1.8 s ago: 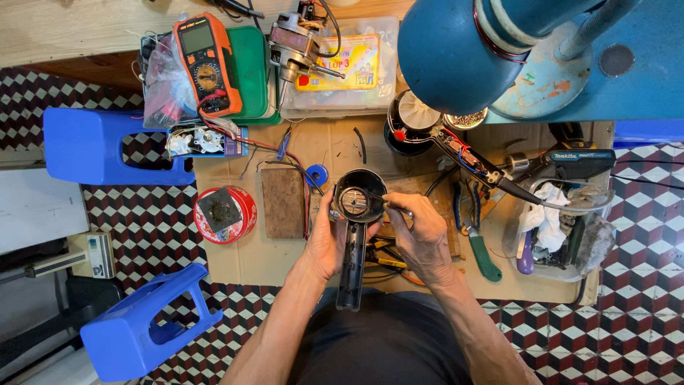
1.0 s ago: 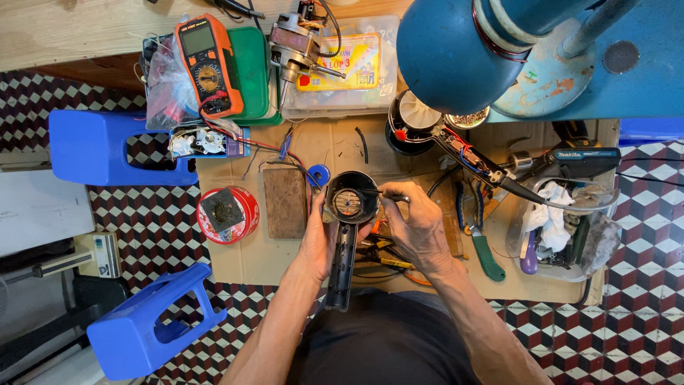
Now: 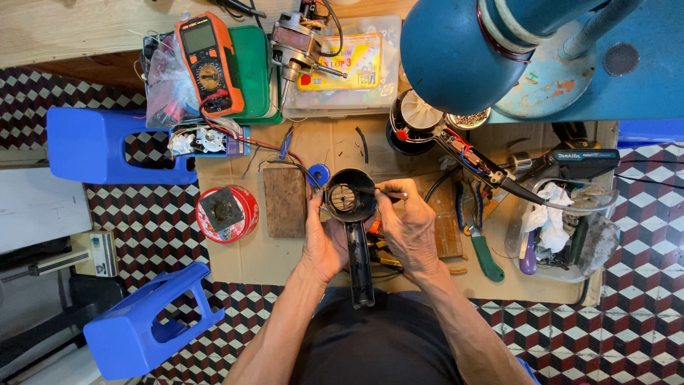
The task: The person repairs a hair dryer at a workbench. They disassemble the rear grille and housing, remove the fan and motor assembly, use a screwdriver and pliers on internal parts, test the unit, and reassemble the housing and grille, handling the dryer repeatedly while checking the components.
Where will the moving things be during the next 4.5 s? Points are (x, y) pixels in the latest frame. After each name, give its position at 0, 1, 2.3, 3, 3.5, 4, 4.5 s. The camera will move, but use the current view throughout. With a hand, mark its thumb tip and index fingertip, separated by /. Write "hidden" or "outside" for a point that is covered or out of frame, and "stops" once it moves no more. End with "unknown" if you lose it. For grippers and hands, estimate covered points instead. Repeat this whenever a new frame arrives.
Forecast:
black hair dryer rear housing with grille: (352, 210) (346, 206) (410, 210) (437, 223) (451, 225) (452, 225) (457, 227)
metal tweezers: (387, 194) (428, 205) hidden hidden hidden hidden hidden
left hand: (318, 191)/(356, 192) (313, 188)/(353, 192) (358, 207)/(381, 199) (377, 213)/(376, 204) (348, 200)/(354, 193) (340, 185)/(351, 176) (346, 177)/(368, 174)
right hand: (379, 194)/(386, 187) (435, 204)/(443, 201) (399, 239)/(402, 234) (424, 248)/(429, 249) (436, 253)/(440, 257) (438, 254)/(441, 257) (442, 257)/(445, 260)

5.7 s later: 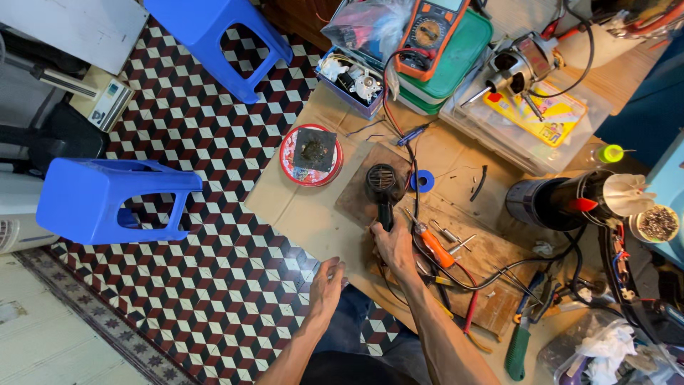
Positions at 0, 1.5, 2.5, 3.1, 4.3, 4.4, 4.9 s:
black hair dryer rear housing with grille: (384, 192) (433, 245) (456, 274) (472, 242) (413, 195) (410, 188) (389, 159)
left hand: (342, 262)/(340, 257) (452, 262)/(442, 215) (460, 303)/(472, 238) (482, 256)/(484, 203) (428, 210)/(415, 160) (422, 200)/(408, 152) (405, 166)/(385, 123)
right hand: (376, 224)/(382, 227) (404, 286)/(405, 286) (443, 331)/(444, 325) (543, 345)/(547, 333) outside outside outside

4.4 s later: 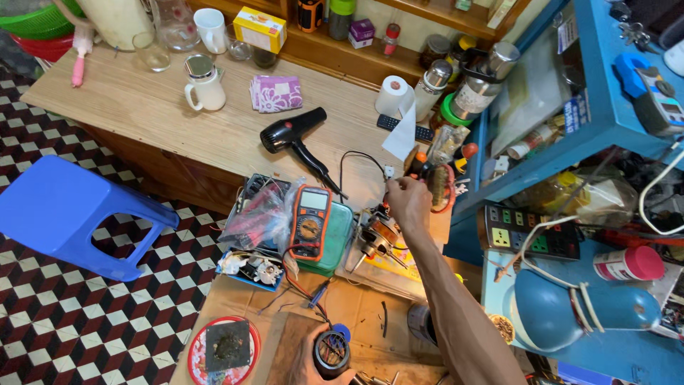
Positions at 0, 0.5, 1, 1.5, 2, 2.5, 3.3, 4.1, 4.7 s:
black hair dryer rear housing with grille: (332, 355) (308, 345) (349, 374) outside outside outside outside outside outside
wooden-handled paintbrush: (438, 186) (426, 153) outside outside outside outside outside outside outside
left hand: (346, 364)/(321, 320) (323, 347)/(295, 310) outside/(342, 339) outside/(385, 360) outside/(393, 371) outside/(390, 376) outside/(394, 381) outside/(388, 366) outside/(380, 371)
right hand: (394, 178)/(395, 185) (409, 148)/(419, 161) outside/(444, 381) outside outside outside outside outside outside

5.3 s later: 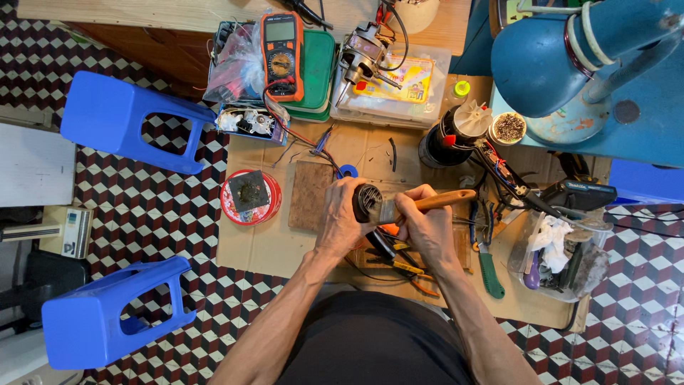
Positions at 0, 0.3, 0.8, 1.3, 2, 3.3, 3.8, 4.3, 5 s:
black hair dryer rear housing with grille: (368, 209) (361, 207) (356, 210) (290, 184) (405, 212) (571, 249) (514, 163) (476, 153) (470, 153)
hair dryer front body with fan and cord: (457, 134) (457, 134) (457, 134) (457, 134) (457, 134) (461, 131) (456, 147) (449, 146) (448, 144)
wooden-handled paintbrush: (422, 204) (412, 209) (423, 202) (410, 206) hidden (375, 169) stops
left hand: (382, 218)/(364, 181) (377, 218)/(358, 181) (362, 224)/(354, 189) (302, 181)/(276, 168) (422, 225)/(409, 186) (467, 155)/(452, 103) (464, 172)/(454, 118) stops
right hand: (401, 193)/(404, 200) (392, 204)/(394, 210) (405, 193)/(408, 199) (400, 205)/(401, 212) (410, 255)/(421, 223) (534, 284)/(555, 282) (517, 199)/(534, 178) (489, 191)/(507, 168) (483, 188)/(499, 167)

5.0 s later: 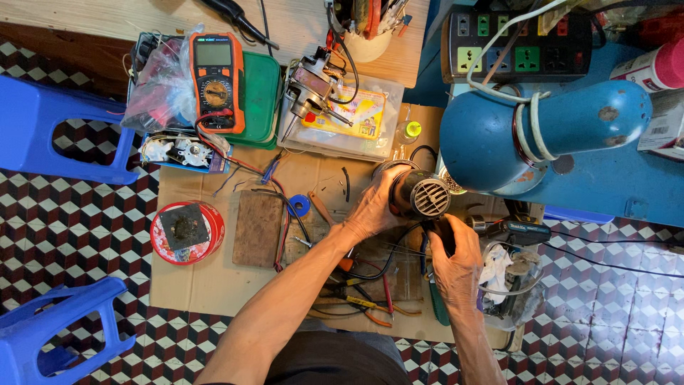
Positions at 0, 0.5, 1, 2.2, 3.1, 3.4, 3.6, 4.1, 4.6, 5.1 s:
black hair dryer rear housing with grille: (421, 199) (422, 201) (417, 200) (414, 203) (374, 219) (370, 220) (383, 209) (365, 248) (355, 253) (379, 251)
hair dryer front body with fan and cord: (400, 188) (400, 190) (397, 190) (397, 192) (389, 190) (386, 192) (399, 186) (399, 206) (416, 237) (453, 241)
left hand: (414, 218)/(406, 165) (415, 220)/(406, 166) (412, 216)/(404, 166) (404, 221)/(398, 170) (393, 242)/(362, 187) (388, 241)/(361, 188) (403, 233)/(377, 177) (389, 281)/(346, 210) (369, 272)/(373, 243) (386, 273)/(391, 239)
right hand: (433, 235)/(448, 215) (432, 237)/(447, 218) (428, 235)/(443, 215) (419, 239)/(431, 214) (394, 251)/(401, 218) (381, 244)/(388, 222) (394, 236)/(400, 218) (382, 273)/(396, 248) (373, 291)/(396, 269) (465, 241)/(443, 223)

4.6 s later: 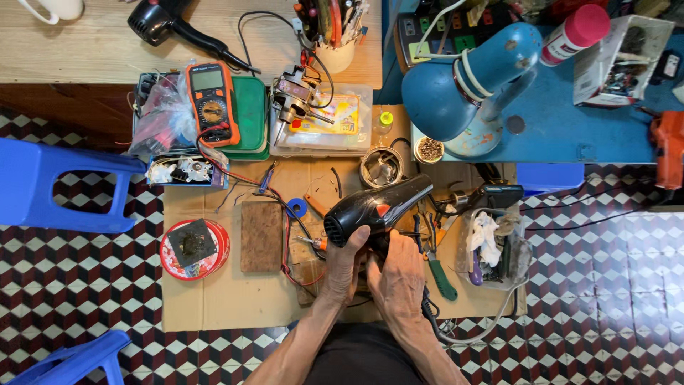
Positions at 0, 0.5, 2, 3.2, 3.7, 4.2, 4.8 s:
black hair dryer rear housing with grille: (354, 222) (374, 213) (389, 211) stops
hair dryer front body with fan and cord: (403, 196) (434, 190) (446, 189) (439, 194) stops
left hand: (368, 230)/(368, 211) (383, 225)/(383, 202) (398, 216)/(396, 201) (391, 212)/(388, 207) (393, 214)/(394, 211) (403, 221)/(401, 205) (400, 214)/(396, 202)
right hand: (376, 257)/(392, 231) (444, 189)/(425, 184) (443, 176)/(431, 181) (438, 176)/(425, 182) (438, 179)/(424, 184) (440, 183)/(428, 187) (436, 179)/(425, 186)

